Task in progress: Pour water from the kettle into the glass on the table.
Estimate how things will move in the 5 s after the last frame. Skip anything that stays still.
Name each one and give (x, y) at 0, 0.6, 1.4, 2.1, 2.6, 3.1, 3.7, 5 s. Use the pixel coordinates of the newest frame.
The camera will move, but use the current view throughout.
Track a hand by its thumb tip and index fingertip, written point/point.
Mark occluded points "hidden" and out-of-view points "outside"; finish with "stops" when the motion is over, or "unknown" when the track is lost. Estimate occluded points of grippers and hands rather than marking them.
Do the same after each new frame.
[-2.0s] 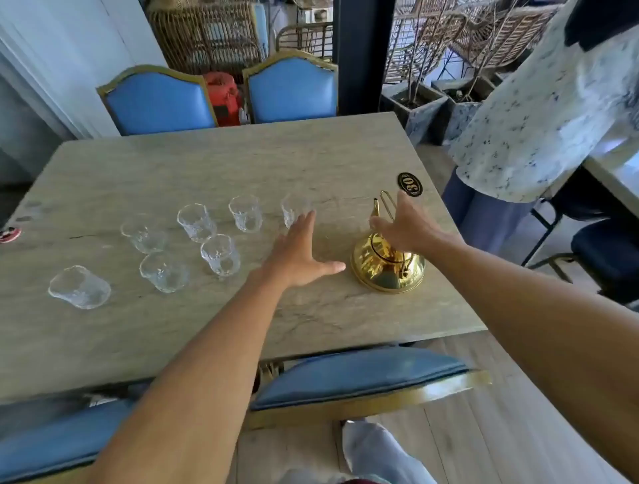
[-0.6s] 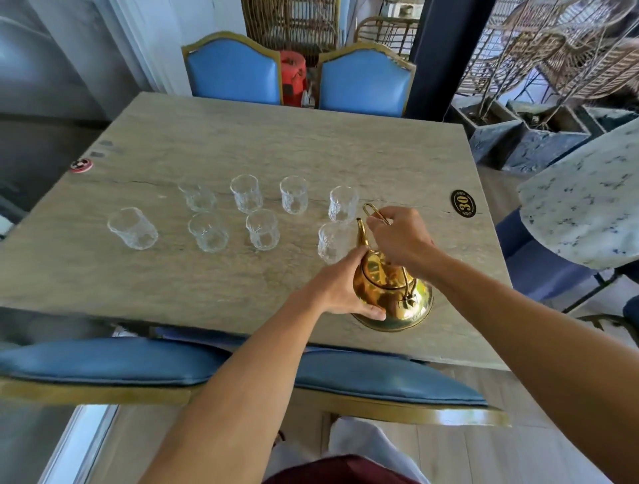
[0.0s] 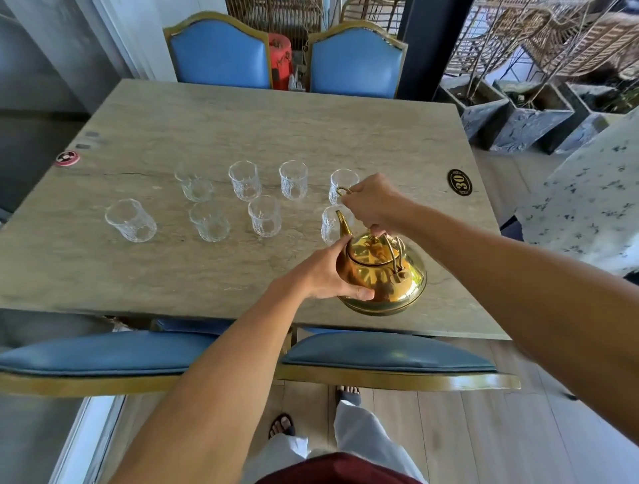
golden kettle: (381, 273) (389, 269) (392, 262) (392, 262) (393, 260) (395, 261) (395, 260) (421, 217)
left hand: (376, 299)/(353, 239) (375, 291)/(366, 244) (376, 286)/(369, 238) (375, 288)/(371, 238) (374, 286)/(371, 236) (378, 288)/(370, 240) (377, 287)/(371, 240) (402, 270)/(394, 178)
right hand: (356, 204)/(344, 210) (361, 197)/(360, 201) (353, 193)/(353, 198) (355, 195)/(353, 198) (356, 192)/(353, 195) (355, 193)/(354, 198) (355, 192)/(357, 193) (382, 159)/(380, 163)

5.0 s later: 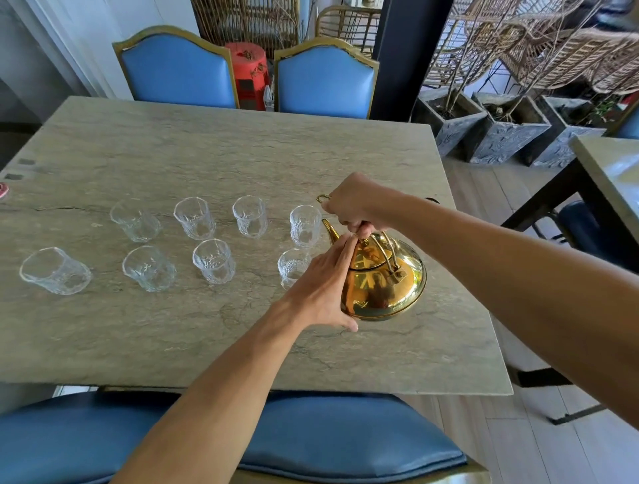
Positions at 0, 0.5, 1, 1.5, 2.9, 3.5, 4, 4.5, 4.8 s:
golden kettle: (379, 277) (381, 258) (378, 248) (377, 245) (381, 241) (381, 242) (379, 246) (369, 251) (340, 250)
left hand: (362, 333)/(351, 228) (371, 308)/(354, 215) (372, 298)/(347, 217) (371, 295)/(346, 214) (375, 293)/(348, 209) (374, 293)/(347, 209) (365, 297)/(350, 205) (347, 306)/(347, 204) (314, 305)/(322, 193)
right hand: (336, 209)/(334, 214) (332, 197)/(335, 210) (324, 190)/(326, 200) (321, 185)/(314, 189) (324, 185)/(317, 189) (322, 184)/(317, 186) (326, 181)/(321, 182) (319, 169)/(316, 170) (296, 155)/(292, 152)

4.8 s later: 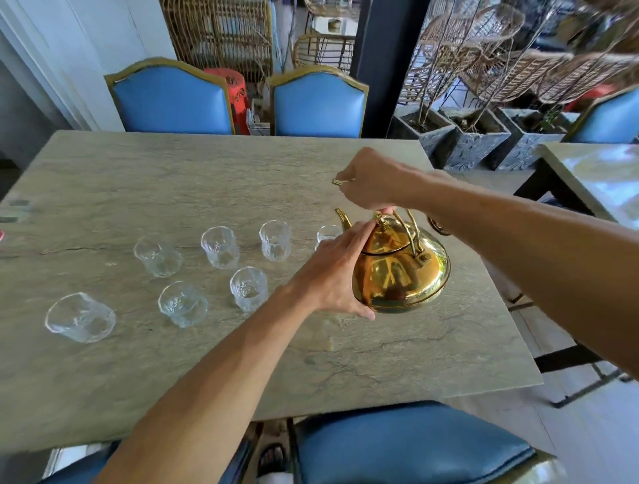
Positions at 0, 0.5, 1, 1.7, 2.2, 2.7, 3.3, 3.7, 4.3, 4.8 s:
golden kettle: (398, 266) (343, 263) (335, 255) (334, 264) stops
left hand: (376, 322)/(371, 215) (321, 319)/(319, 212) (313, 308)/(310, 208) (309, 318)/(310, 216) stops
right hand: (350, 181)/(339, 178) (296, 179)/(297, 189) (283, 174)/(287, 183) (281, 183)/(290, 195) (277, 181)/(292, 200) stops

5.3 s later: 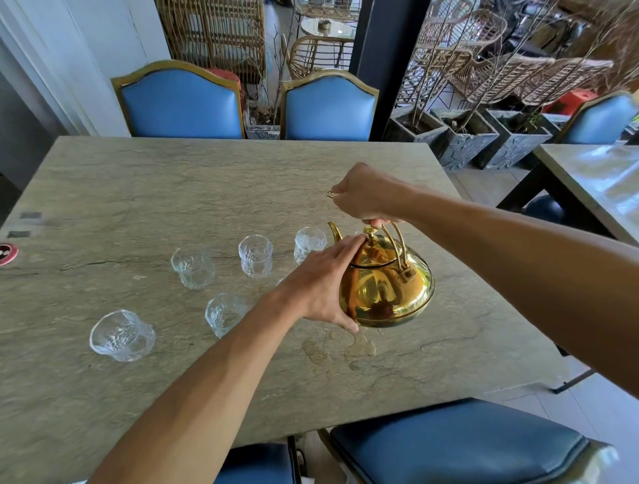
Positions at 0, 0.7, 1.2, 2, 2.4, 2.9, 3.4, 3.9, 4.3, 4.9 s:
golden kettle: (385, 281) (381, 341) (371, 348) (368, 351) (370, 354) (373, 356) (369, 355) (372, 357) stops
left hand: (361, 334)/(362, 231) (356, 400)/(352, 282) (350, 411)/(341, 292) (347, 418)/(339, 297) (348, 422)/(340, 300) (350, 425)/(343, 301) (345, 428)/(337, 302) (349, 429)/(339, 302) (355, 430)/(344, 303) (353, 427)/(345, 300)
right hand: (342, 195)/(341, 201) (332, 250)/(320, 240) (312, 257)/(315, 266) (312, 266)/(320, 285) (312, 266)/(322, 286) (314, 267)/(322, 284) (308, 267)/(318, 287) (308, 266)/(317, 283) (310, 270)/(322, 287) (318, 263)/(326, 283)

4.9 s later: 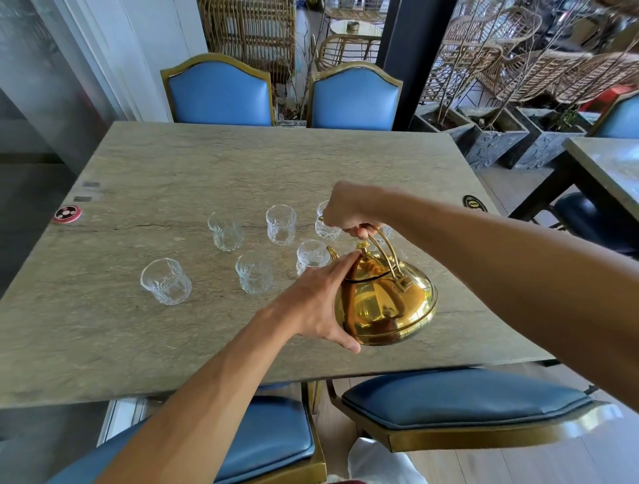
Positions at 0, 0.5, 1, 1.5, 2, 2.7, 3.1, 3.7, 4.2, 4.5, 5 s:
golden kettle: (384, 297) (376, 286) (362, 252) (347, 229) stops
left hand: (362, 355)/(360, 251) (352, 341)/(351, 239) (341, 305)/(336, 205) (333, 282)/(320, 189) (330, 274)/(319, 189) stops
right hand: (337, 213)/(343, 231) (329, 202)/(338, 217) (308, 171)/(318, 187) (291, 161)/(299, 173) (282, 162)/(293, 174) (282, 166)/(295, 177) stops

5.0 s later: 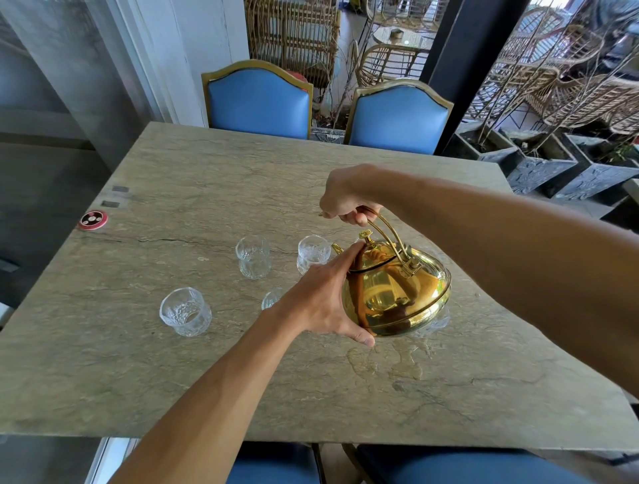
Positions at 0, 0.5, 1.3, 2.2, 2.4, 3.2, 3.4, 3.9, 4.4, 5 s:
golden kettle: (395, 286) (393, 288) (390, 319) (375, 369) (372, 370) (372, 372) (376, 374) (381, 376) (373, 377) (375, 371)
left hand: (374, 345)/(368, 242) (372, 348)/(366, 243) (369, 378)/(365, 261) (363, 443)/(346, 314) (360, 445)/(345, 319) (356, 450)/(341, 317) (359, 453)/(343, 319) (366, 455)/(347, 321) (360, 459)/(341, 325) (361, 452)/(343, 320)
right hand: (330, 209)/(341, 218) (334, 208)/(344, 221) (339, 226)/(338, 228) (297, 272)/(310, 290) (294, 278)/(307, 291) (291, 278)/(301, 287) (294, 280)/(303, 288) (297, 283)/(304, 293) (291, 283)/(298, 292) (290, 279)/(298, 287)

